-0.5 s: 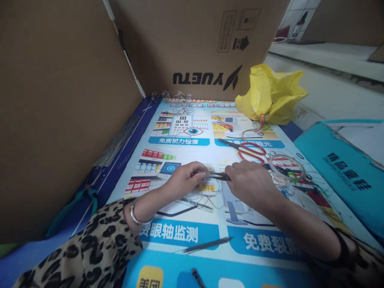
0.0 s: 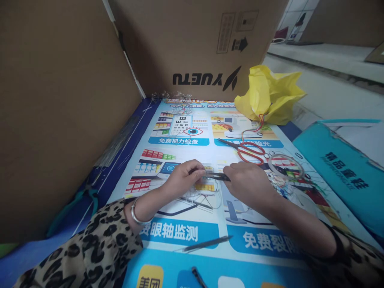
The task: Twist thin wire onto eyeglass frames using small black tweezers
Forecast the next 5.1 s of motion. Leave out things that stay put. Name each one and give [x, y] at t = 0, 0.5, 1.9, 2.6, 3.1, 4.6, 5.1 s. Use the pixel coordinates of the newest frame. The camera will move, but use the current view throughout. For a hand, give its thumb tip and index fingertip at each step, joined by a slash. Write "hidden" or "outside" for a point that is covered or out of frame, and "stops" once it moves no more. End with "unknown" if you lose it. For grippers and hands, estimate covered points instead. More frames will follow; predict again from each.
small black tweezers: [220, 177] [222, 177] [224, 178] [222, 184] [229, 168] [222, 173] [221, 171]
thin wire frame: [205, 182] [206, 181] [206, 187] [205, 190] [202, 179] [203, 176] [202, 174]
left hand: [204, 171]/[204, 174] [205, 172]/[205, 172] [207, 175]/[206, 177] [207, 177]/[208, 179] [198, 165]/[196, 168] [195, 166]/[193, 162] [194, 164]/[192, 162]
right hand: [228, 176]/[229, 178] [219, 180]/[227, 185] [218, 182]/[223, 186] [216, 187]/[225, 192] [222, 171]/[226, 175] [223, 176]/[226, 172] [220, 174]/[220, 168]

